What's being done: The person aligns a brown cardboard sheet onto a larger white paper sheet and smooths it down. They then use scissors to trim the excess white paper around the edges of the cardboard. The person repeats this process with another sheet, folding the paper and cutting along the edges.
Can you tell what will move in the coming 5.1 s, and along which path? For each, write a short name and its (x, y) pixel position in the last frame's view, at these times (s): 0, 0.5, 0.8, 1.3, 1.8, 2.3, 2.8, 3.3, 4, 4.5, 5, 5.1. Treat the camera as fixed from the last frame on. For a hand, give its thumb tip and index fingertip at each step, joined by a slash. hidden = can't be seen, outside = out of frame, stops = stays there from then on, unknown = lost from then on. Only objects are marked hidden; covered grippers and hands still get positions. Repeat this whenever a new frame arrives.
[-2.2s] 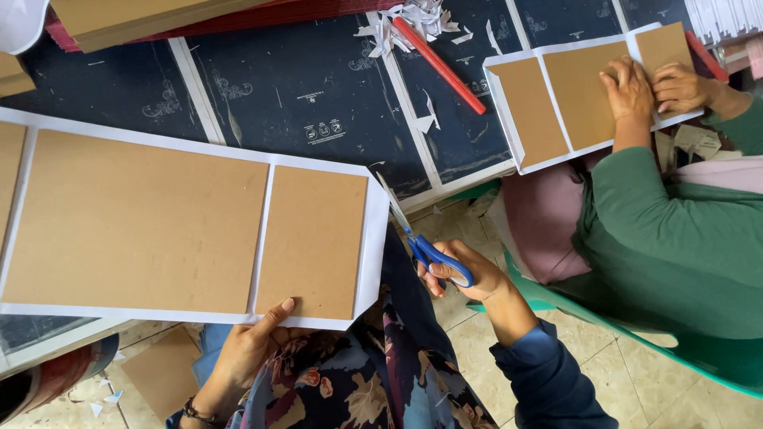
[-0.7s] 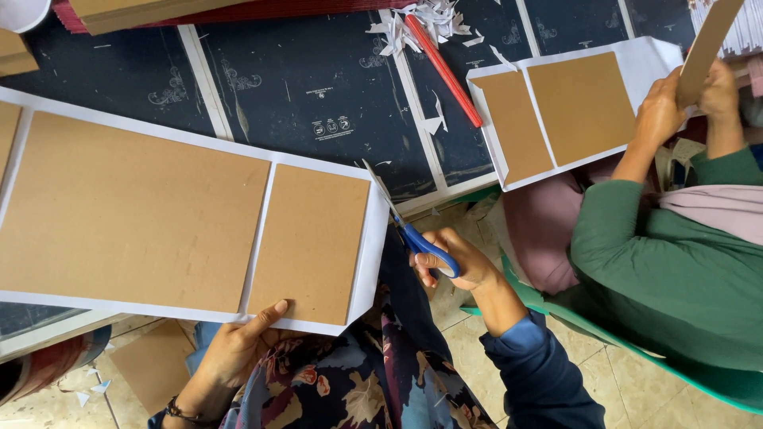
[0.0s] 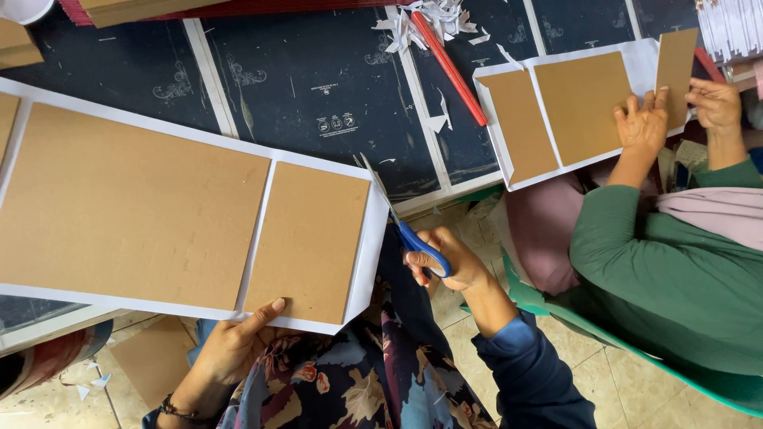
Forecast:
white cover sheet with three attached cardboard panels: (134, 206) (132, 204) (138, 202) (192, 197) (277, 204) outside outside stops
blue-handled scissors: (401, 226) (409, 210) (404, 131) (356, 76) (356, 76) (356, 76) (384, 113) (425, 107) stops
long white paper sheet with printed side: hidden hidden hidden outside outside outside outside outside (217, 253) (260, 215) (208, 147) (192, 144)
left hand: (269, 307)/(288, 303) (272, 305)/(288, 304) (299, 279)/(310, 278) (352, 240)/(350, 255) (62, 308)/(38, 296) outside (95, 1)/outside outside (268, 180)/(266, 175) (207, 190)/(205, 187) (6, 219)/(17, 203) outside
right hand: (407, 258)/(423, 263) (402, 243)/(411, 245) (419, 153)/(429, 143) (372, 220)/(380, 202) (428, 237)/(430, 221) outside (389, 159)/(384, 134) (426, 148)/(428, 131) (281, 199)/(286, 189) (327, 168)/(330, 166) (381, 131)/(388, 127) (396, 122)/(405, 117)

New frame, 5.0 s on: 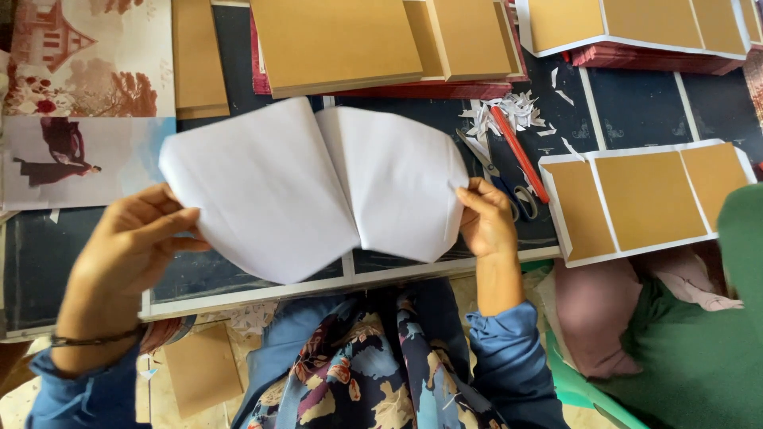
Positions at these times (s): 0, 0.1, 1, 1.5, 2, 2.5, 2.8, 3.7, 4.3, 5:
long white paper sheet with printed side: (328, 185) (316, 180) (287, 206) (267, 225) stops
small brown cardboard panel: (472, 33) (472, 33) (472, 33) (472, 33) (466, 51) (414, 159) (414, 193) (408, 197) (395, 201) (405, 201)
left hand: (192, 214)/(199, 204) (143, 206)/(151, 196) unknown
right hand: (459, 192)/(465, 190) (472, 186)/(479, 183) (479, 175)/(491, 182) (472, 49)/(509, 26) (496, 42)/(517, 35) (463, 209)/(482, 177) (453, 237)/(468, 209) (444, 241)/(459, 216) (441, 242)/(454, 215) (455, 233)/(452, 214)

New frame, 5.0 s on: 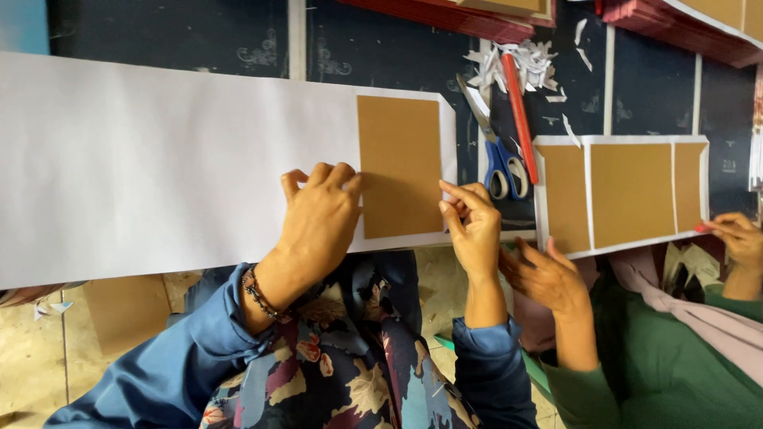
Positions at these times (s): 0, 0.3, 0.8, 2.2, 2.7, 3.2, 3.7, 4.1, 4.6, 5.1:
large brown cardboard panel: outside outside outside outside outside (285, 33) (232, 136) (233, 164) (252, 166) (247, 162)
right hand: (441, 203)/(442, 182) (447, 200)/(443, 182) (440, 207)/(443, 181) (443, 208)/(451, 186) (467, 209)/(469, 192) (437, 192)/(434, 171) (383, 190)/(401, 157) (365, 199)/(377, 169) (365, 203)/(378, 174) (364, 202)/(362, 177)

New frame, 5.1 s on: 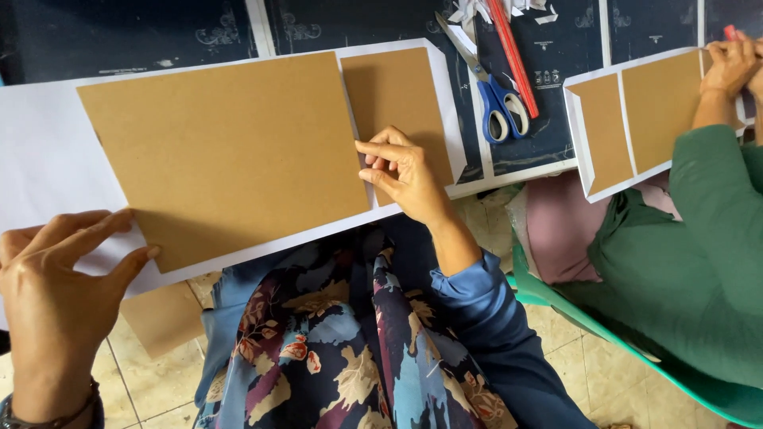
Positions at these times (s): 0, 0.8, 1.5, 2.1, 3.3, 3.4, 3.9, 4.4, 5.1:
large brown cardboard panel: (232, 155) (238, 157) (245, 165) (279, 154) (284, 147) stops
small brown cardboard panel: outside outside outside outside outside (304, 40) (78, 186) (85, 184) (86, 186)
left hand: (152, 246)/(127, 213) (151, 251)/(128, 218) (151, 250)/(138, 217) (190, 243)/(183, 205) (93, 246)/(69, 211) (141, 247)/(99, 196) (71, 271)/(14, 239) (67, 269)/(19, 237) (57, 270)/(23, 240)
right hand: (360, 172)/(353, 146) (361, 174)/(354, 143) (363, 173)/(352, 138) (392, 165)/(383, 130) (470, 8)/outside (358, 126)/(379, 115) (190, 239)/(181, 204) stops

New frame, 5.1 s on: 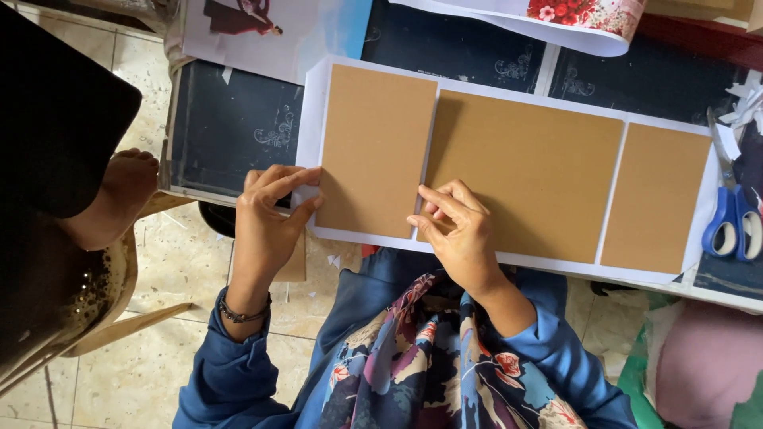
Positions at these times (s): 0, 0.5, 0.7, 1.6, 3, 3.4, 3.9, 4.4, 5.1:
left hand: (321, 202)/(319, 174) (323, 203)/(322, 173) (324, 204)/(322, 173) (320, 205)/(322, 164) (413, 247)/(411, 226) (407, 245)/(415, 225) (321, 201)/(321, 167) stops
right hand: (409, 218)/(418, 191) (411, 216)/(421, 180) (412, 216)/(419, 183) (419, 218)/(421, 174) (561, 238)/(576, 212) (583, 253)/(603, 219) (431, 212)/(428, 187) (421, 206)/(420, 171) (420, 207)/(419, 173)

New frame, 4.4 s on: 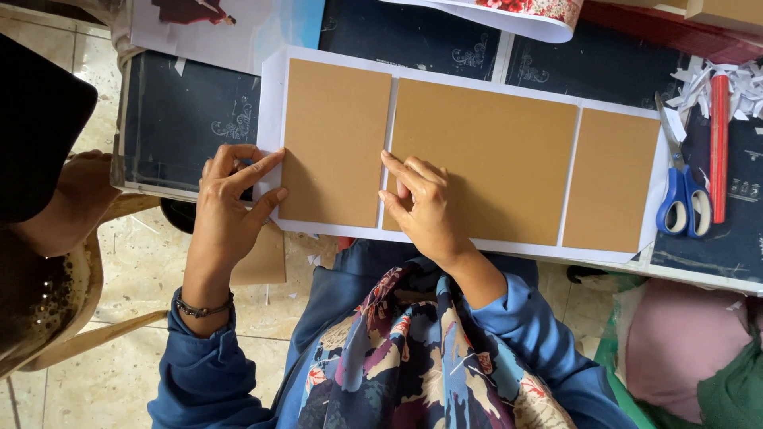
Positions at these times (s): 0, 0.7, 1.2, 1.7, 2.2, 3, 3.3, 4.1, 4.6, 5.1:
long white paper sheet with printed side: (463, 157) (463, 157) (463, 157) (463, 157) (463, 157) (425, 158) (398, 151) (413, 154) stops
small brown cardboard panel: (335, 144) (335, 145) (337, 148) (335, 149) (304, 136) stops
red smoothing stick: (719, 149) (719, 149) (719, 149) (719, 149) (719, 149) (729, 144) (726, 147) (560, 126) (538, 102) (337, 82)
left hand: (284, 192)/(280, 152) (285, 193)/(280, 152) (287, 197)/(282, 153) (285, 198)/(280, 158) (249, 195)/(252, 170) (250, 195)/(249, 222) (202, 183)/(196, 188) (444, 269)/(471, 241) (449, 280)/(467, 254) (442, 276)/(452, 265)
right hand: (385, 193)/(381, 158) (383, 194)/(381, 161) (391, 190)/(386, 162) (377, 200)/(377, 160) (434, 175)/(422, 154) (680, 169)/(695, 161) (719, 169)/(731, 163) (569, 148)/(565, 118) (539, 131)/(528, 103) (363, 99)/(328, 77)

